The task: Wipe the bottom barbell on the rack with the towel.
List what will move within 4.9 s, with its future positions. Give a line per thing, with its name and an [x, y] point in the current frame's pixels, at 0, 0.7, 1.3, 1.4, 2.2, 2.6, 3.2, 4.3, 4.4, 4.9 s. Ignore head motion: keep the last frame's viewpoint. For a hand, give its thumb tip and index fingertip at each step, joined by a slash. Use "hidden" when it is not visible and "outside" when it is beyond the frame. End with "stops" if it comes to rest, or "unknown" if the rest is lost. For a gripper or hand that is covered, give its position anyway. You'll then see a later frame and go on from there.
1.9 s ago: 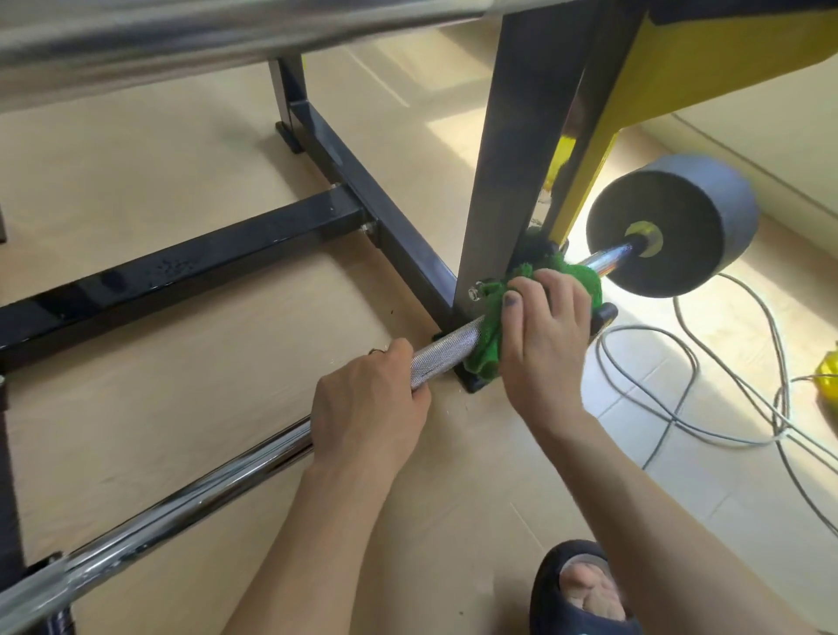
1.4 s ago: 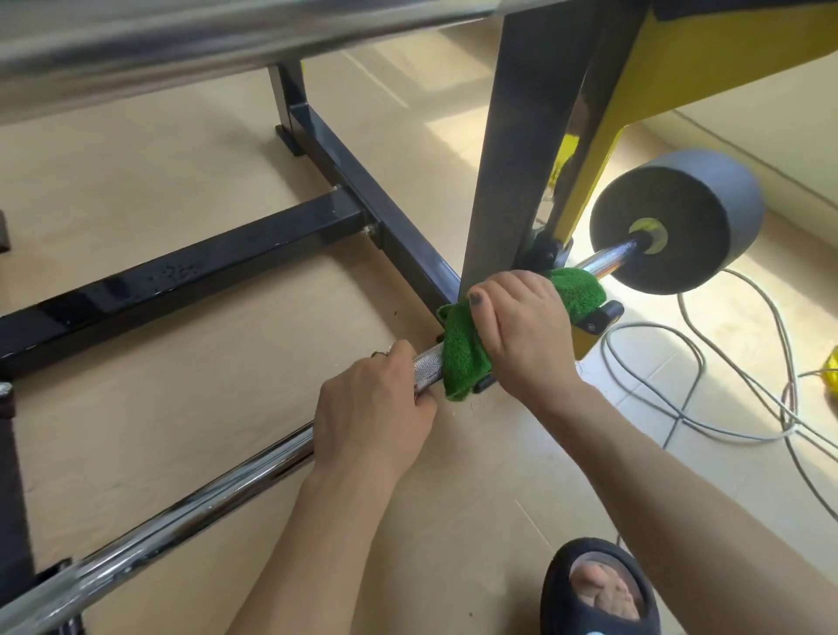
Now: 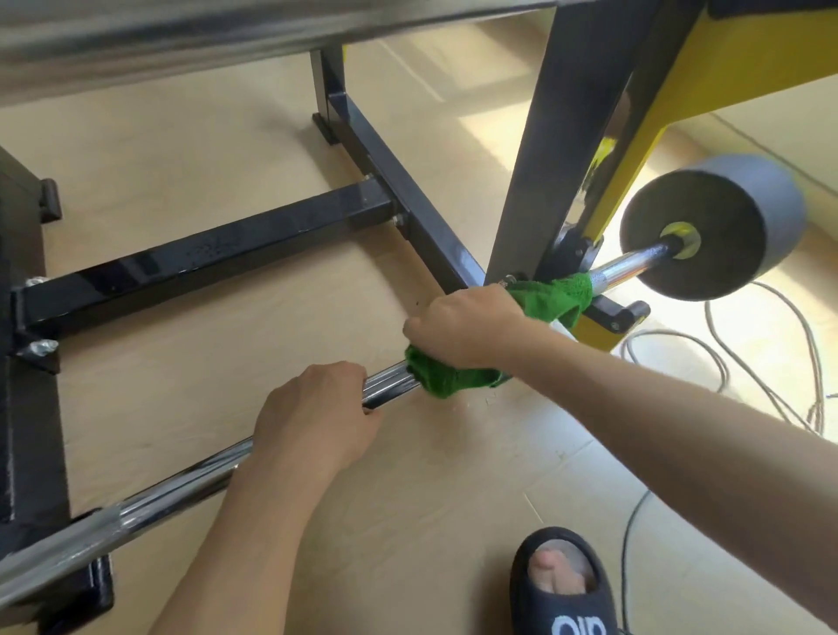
green towel: [500, 330] [527, 319] [455, 359] [428, 367] [201, 466] [134, 532] [97, 583] outside outside outside
left hand: [375, 396]/[363, 395] [360, 417]/[335, 397] [109, 580]/[79, 550] [91, 565]/[69, 555] [73, 546]/[49, 567] outside outside outside outside outside
right hand: [419, 314]/[439, 331] [479, 291]/[476, 321] [420, 339]/[430, 343] [379, 358]/[388, 346] [58, 509]/[120, 511] [54, 517]/[88, 518] outside outside outside outside

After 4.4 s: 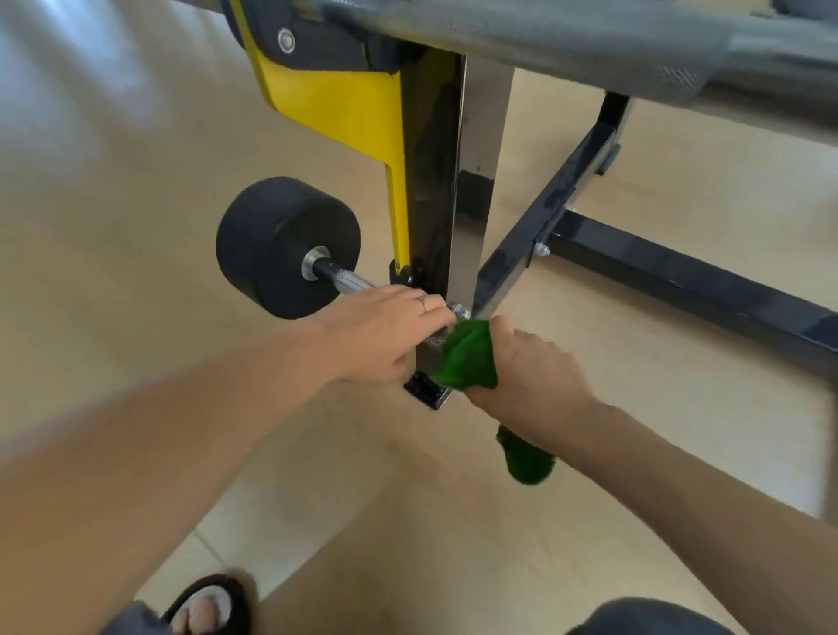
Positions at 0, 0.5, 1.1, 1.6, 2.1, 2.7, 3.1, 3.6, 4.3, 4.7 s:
green towel: [482, 377] [477, 379] [430, 335] [426, 335] [329, 244] [366, 292] [350, 289] [381, 298] [354, 297] [448, 370]
left hand: [414, 353]/[459, 312] [388, 347]/[421, 304] [355, 322]/[373, 276] [354, 342]/[365, 273] [287, 203]/[283, 157] [274, 210]/[278, 179] [273, 210]/[277, 177] [276, 210]/[281, 182] [274, 210]/[276, 179] [316, 235]/[296, 205]
right hand: [461, 384]/[486, 344] [432, 386]/[455, 370] [415, 382]/[417, 306] [426, 363]/[419, 297] [341, 251]/[346, 196] [298, 316]/[328, 247] [310, 291]/[327, 292] [325, 329]/[335, 254] [357, 325]/[347, 258] [461, 436]/[434, 358]

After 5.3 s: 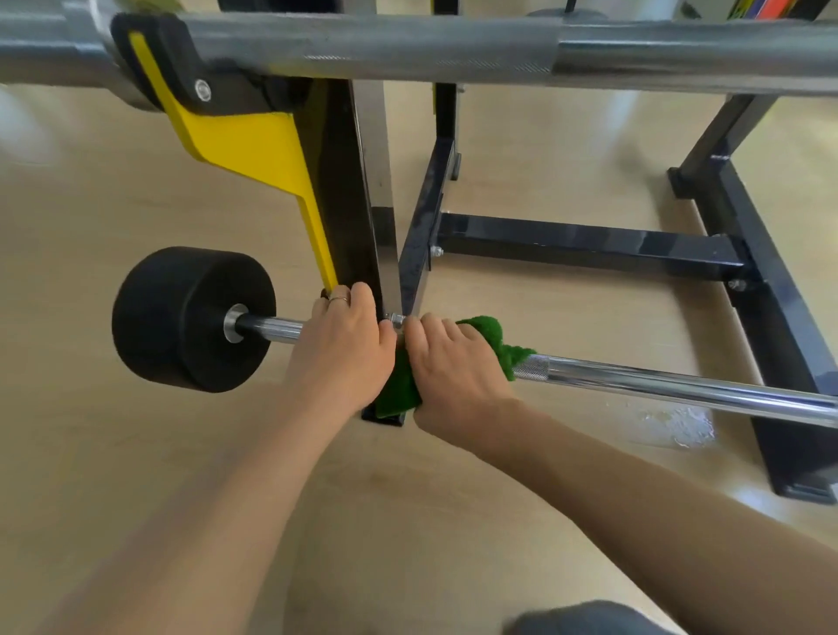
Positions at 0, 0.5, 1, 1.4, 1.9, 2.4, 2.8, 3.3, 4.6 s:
green towel: [452, 363] [512, 365] [579, 372] [457, 352] [480, 358] [490, 363] [382, 359] [352, 318] [276, 353]
left hand: [388, 309]/[374, 307] [412, 315]/[402, 317] [424, 318]/[411, 312] [403, 317]/[406, 326] [405, 311]/[405, 320] [398, 321]/[403, 334] [358, 300]/[360, 317] [333, 247]/[357, 268] [225, 243]/[231, 293]
right hand: [410, 393]/[406, 333] [460, 391]/[461, 346] [570, 391]/[565, 357] [464, 373]/[458, 339] [448, 370]/[443, 337] [498, 380]/[479, 337] [378, 369]/[383, 319] [316, 284]/[332, 290] [272, 302]/[274, 307]

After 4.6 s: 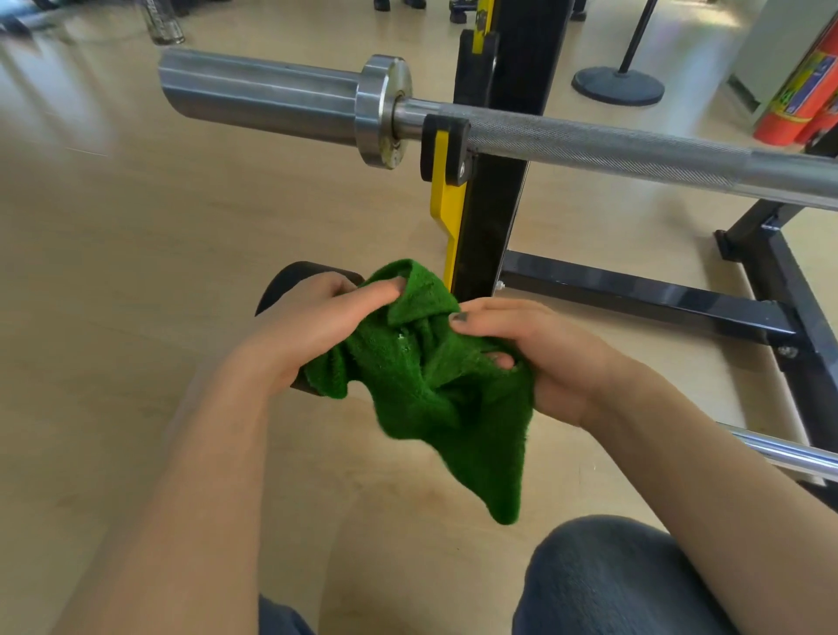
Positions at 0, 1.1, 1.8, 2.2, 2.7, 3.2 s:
green towel: [439, 373] [439, 371] [412, 398] [449, 384] [443, 390] [449, 401]
left hand: [414, 277]/[389, 314] [417, 290]/[426, 302] [433, 327]/[424, 358] [425, 338]/[419, 363] [420, 338]/[405, 359] [425, 350]/[412, 341]
right hand: [445, 330]/[446, 335] [493, 309]/[464, 266] [484, 392]/[436, 306] [467, 375]/[486, 364] [467, 377]/[463, 390] [469, 386]/[471, 361]

